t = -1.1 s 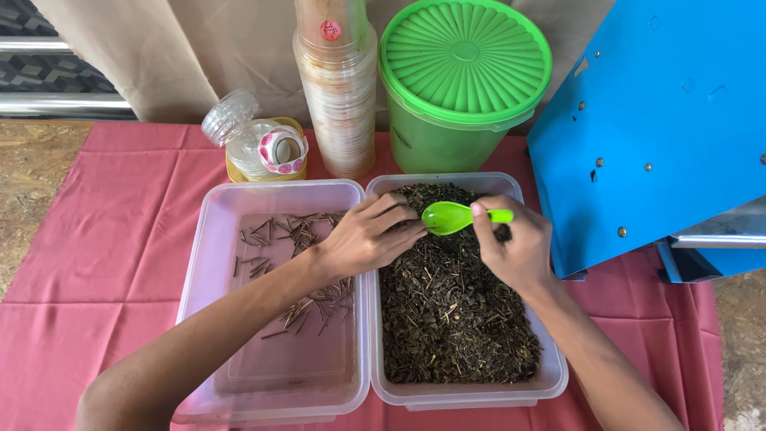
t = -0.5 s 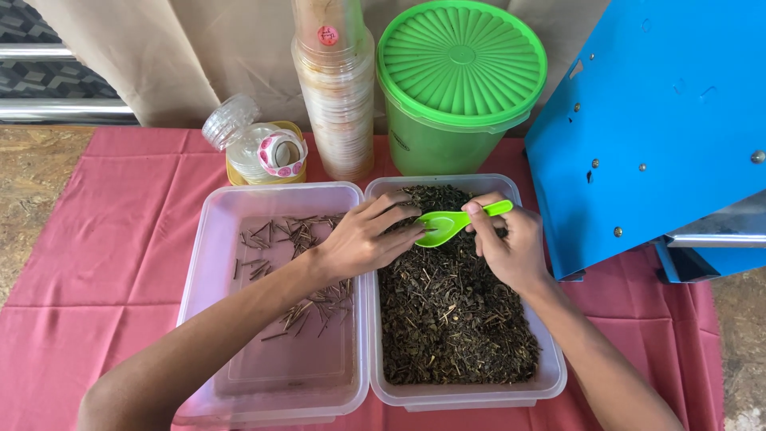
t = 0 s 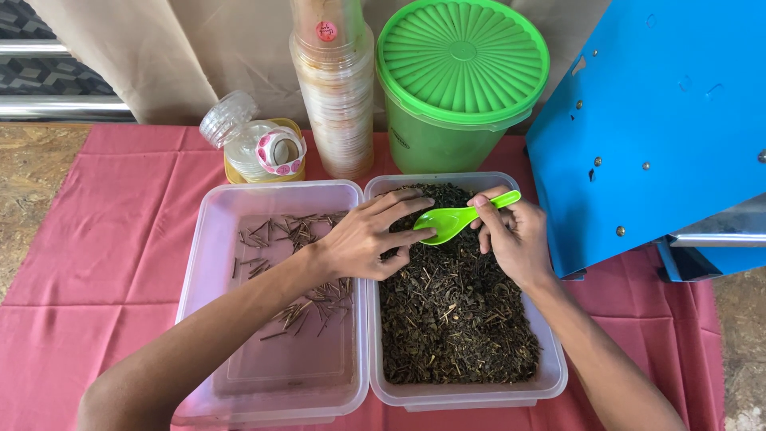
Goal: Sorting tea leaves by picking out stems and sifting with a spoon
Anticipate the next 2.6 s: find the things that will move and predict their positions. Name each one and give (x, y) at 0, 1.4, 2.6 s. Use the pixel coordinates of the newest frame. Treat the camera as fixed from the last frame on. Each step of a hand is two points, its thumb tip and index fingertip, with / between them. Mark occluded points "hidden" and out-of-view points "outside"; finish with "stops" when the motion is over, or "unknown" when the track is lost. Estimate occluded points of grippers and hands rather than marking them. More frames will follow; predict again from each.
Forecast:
left hand: (408, 243)/(431, 236) (418, 235)/(430, 235) (414, 226)/(417, 228)

